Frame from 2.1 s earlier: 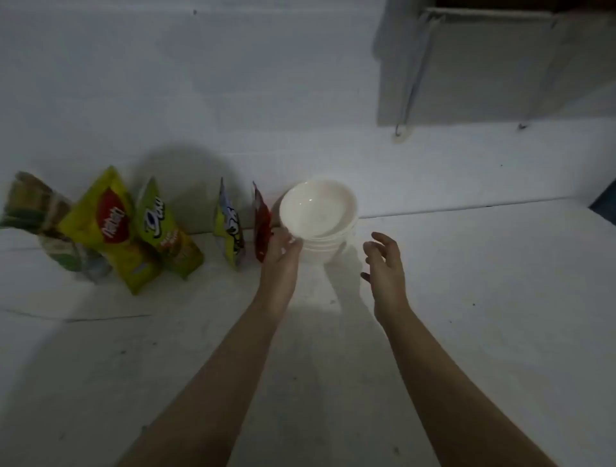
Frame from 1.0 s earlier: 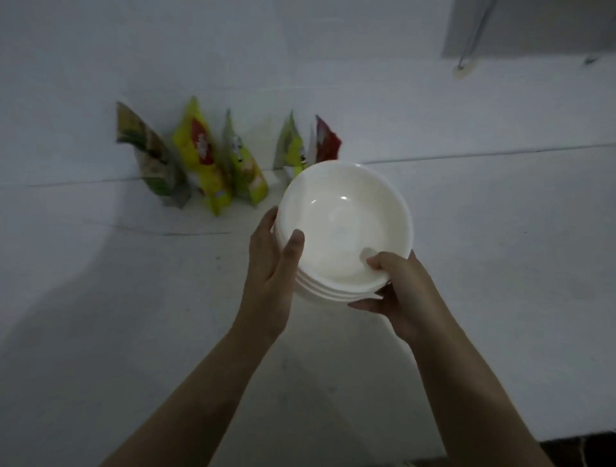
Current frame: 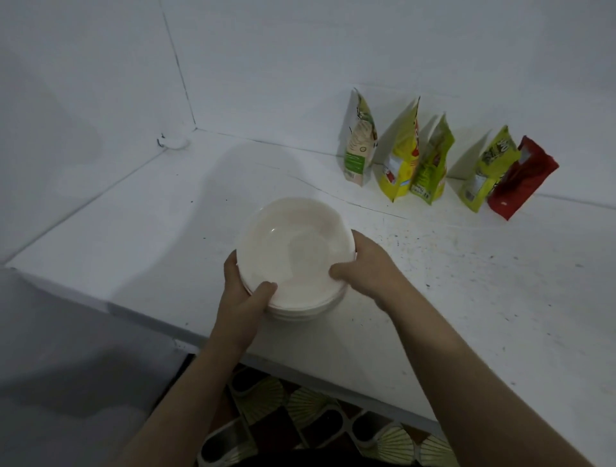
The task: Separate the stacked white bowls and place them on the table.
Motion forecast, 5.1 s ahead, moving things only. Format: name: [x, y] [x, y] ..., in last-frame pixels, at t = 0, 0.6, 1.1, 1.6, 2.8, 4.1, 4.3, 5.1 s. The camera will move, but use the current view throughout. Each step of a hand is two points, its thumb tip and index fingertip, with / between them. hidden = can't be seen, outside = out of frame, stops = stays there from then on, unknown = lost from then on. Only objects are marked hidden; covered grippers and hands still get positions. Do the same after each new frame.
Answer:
small white bowl: [295, 252] [294, 237] [358, 198] [509, 246] outside stops
small white bowl: hidden hidden hidden [449, 268] [486, 267] [508, 246] stops
small white bowl: hidden hidden hidden hidden hidden [417, 174] [406, 152] [364, 210]
small white bowl: hidden hidden hidden hidden hidden [355, 187] [304, 149] [258, 196]
left hand: [272, 285]/[246, 245] [258, 252]/[245, 233] [292, 214]/[290, 181] [454, 238]/[441, 231] [493, 257]/[458, 249] [343, 181]/[334, 179] [267, 153]/[268, 156] [236, 200]/[226, 203]
right hand: [333, 270]/[330, 242] [335, 229]/[308, 190] [388, 217]/[409, 180] [605, 235]/outside [562, 277]/[555, 243] [484, 187]/[487, 157] [433, 187]/[436, 169] [365, 231]/[398, 231]

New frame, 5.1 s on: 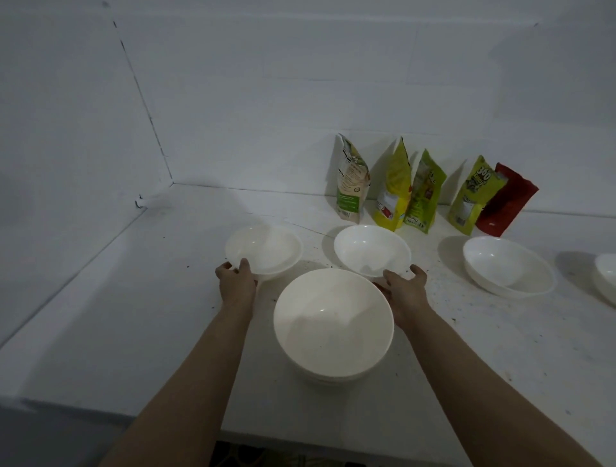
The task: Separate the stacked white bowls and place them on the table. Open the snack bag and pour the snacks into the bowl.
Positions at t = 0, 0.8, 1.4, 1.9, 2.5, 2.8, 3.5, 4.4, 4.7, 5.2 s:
large white bowl: [333, 323] [374, 313] [426, 365] [436, 293] [480, 257] [558, 280] outside outside stops
large white bowl: hidden [348, 328] [406, 366] [395, 288] [430, 277] [500, 300] [487, 318] stops
large white bowl: hidden [328, 328] [383, 361] [338, 309] [324, 310] stops
left hand: [243, 260]/[230, 264] [319, 300]/[325, 282] [426, 302]/[411, 278] [295, 294]/[306, 272] [427, 302]/[422, 242] [538, 357]/[518, 266] [454, 307]/[440, 312] [497, 310]/[473, 288] [495, 252]/[485, 238] [399, 158]/[382, 148]
right hand: [383, 274]/[412, 268] [402, 298]/[407, 288] [412, 280]/[410, 314] [418, 251]/[405, 266] [450, 256]/[429, 267] [545, 284]/[509, 312] outside outside/[609, 310] [580, 265]/[563, 249] [496, 165]/[483, 158]

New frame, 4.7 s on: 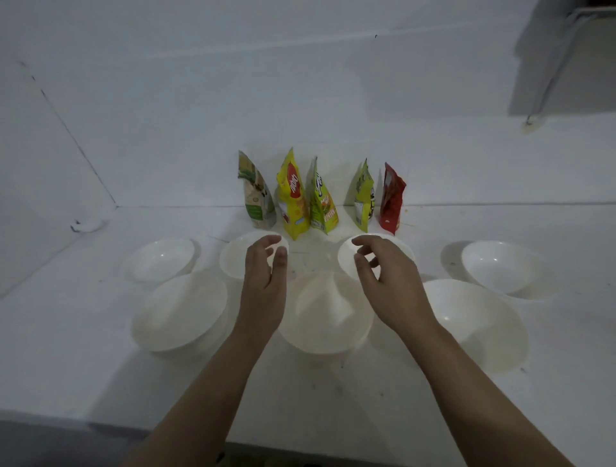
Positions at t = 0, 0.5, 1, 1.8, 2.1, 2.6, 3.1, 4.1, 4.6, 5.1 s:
beige and green snack bag: [256, 192] [255, 186] [268, 198] [231, 187] [212, 263] [125, 310] [87, 289] [106, 324] [97, 321] [88, 310]
left hand: [279, 249]/[280, 237] [257, 170]/[247, 162] [247, 172]/[248, 178] [180, 157]/[181, 161] [129, 233]/[125, 250] outside outside outside outside outside
right hand: [360, 255]/[353, 241] [316, 170]/[310, 165] [287, 168]/[285, 165] [258, 182]/[248, 171] [221, 247]/[209, 241] [99, 283]/[82, 283] [46, 266]/[32, 265] [24, 280]/[12, 295] outside outside/[12, 301]

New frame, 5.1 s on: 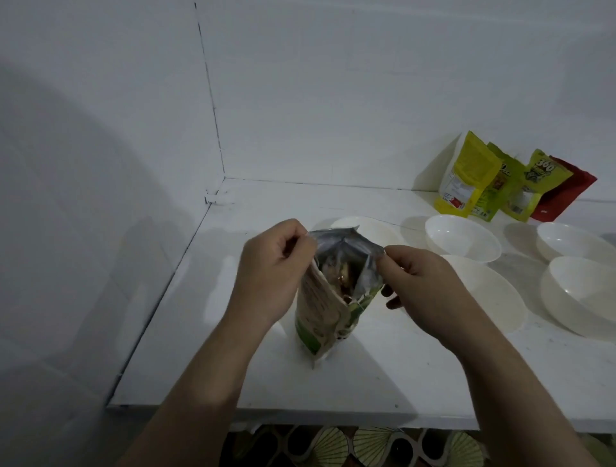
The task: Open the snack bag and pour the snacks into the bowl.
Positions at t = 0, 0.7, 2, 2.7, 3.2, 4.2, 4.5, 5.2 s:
beige and green snack bag: [335, 294] [356, 259] [327, 239] [329, 204] [328, 198] [319, 192] [314, 193] [313, 187]
left hand: [308, 238]/[307, 259] [309, 239]/[295, 238] [281, 229]/[297, 222] [262, 181]/[276, 185] [268, 167]/[283, 179] [261, 162]/[273, 176] [253, 164]/[266, 176] [251, 164]/[265, 175]
right hand: [378, 253]/[379, 282] [408, 220]/[398, 251] [379, 231]/[395, 251] [381, 169]/[376, 179] [377, 187]/[372, 191] [370, 185]/[366, 190] [365, 182]/[362, 188] [367, 172]/[364, 179]

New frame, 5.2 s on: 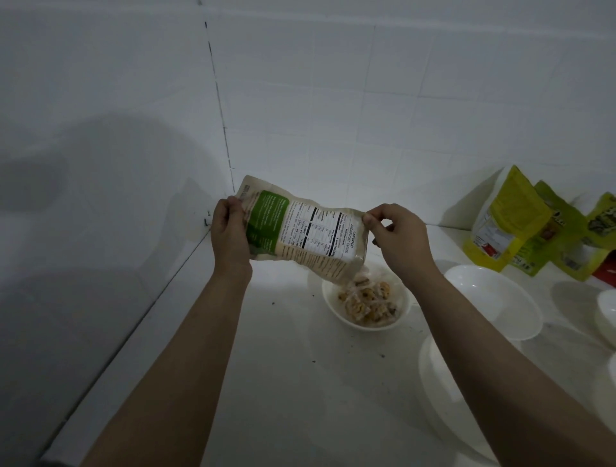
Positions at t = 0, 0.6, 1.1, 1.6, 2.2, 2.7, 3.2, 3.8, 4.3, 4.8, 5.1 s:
beige and green snack bag: [302, 229] [288, 232] [335, 239] [460, 241] [477, 250] [489, 241] [491, 252] [553, 236] [590, 260] [595, 257] [602, 259]
left hand: [234, 199]/[248, 213] [220, 210]/[233, 220] [269, 216]/[279, 229] [390, 203]/[405, 219] [429, 206]/[442, 230] [442, 200]/[448, 221] [453, 216]/[427, 218] [519, 221]/[515, 211] [571, 233]/[562, 217] [572, 203]/[554, 208] [564, 195]/[571, 206]
right hand: [369, 216]/[364, 224] [354, 205]/[346, 211] [412, 208]/[403, 208] [552, 230]/[545, 228] [531, 255]/[527, 257] [542, 248]/[539, 252] [549, 244]/[534, 247] outside/[600, 220] outside outside outside

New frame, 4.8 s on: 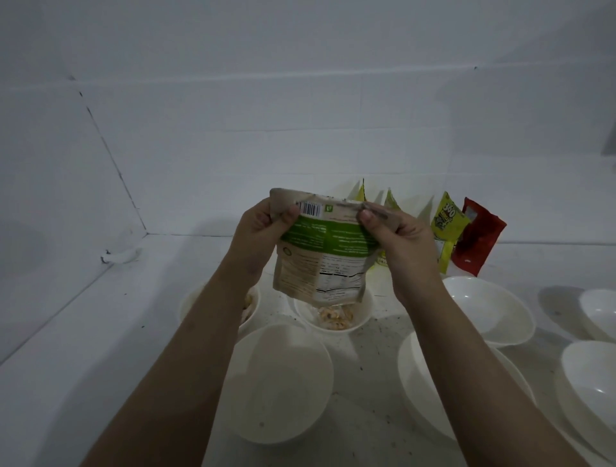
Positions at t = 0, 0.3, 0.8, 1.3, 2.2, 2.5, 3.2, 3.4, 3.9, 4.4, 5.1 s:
beige and green snack bag: [324, 246] [329, 248] [352, 245] [331, 246] [258, 237] [297, 228] outside hidden hidden outside outside
left hand: [296, 205]/[305, 211] [290, 200]/[305, 208] [319, 278]/[323, 268] [306, 270]/[308, 252] [190, 223]/[219, 216] [233, 251]/[251, 243] outside outside outside outside outside
right hand: [365, 215]/[362, 215] [367, 210]/[360, 229] [398, 199]/[389, 196] [367, 212]/[360, 205] [308, 269]/[309, 272] [340, 278]/[341, 274] outside unknown

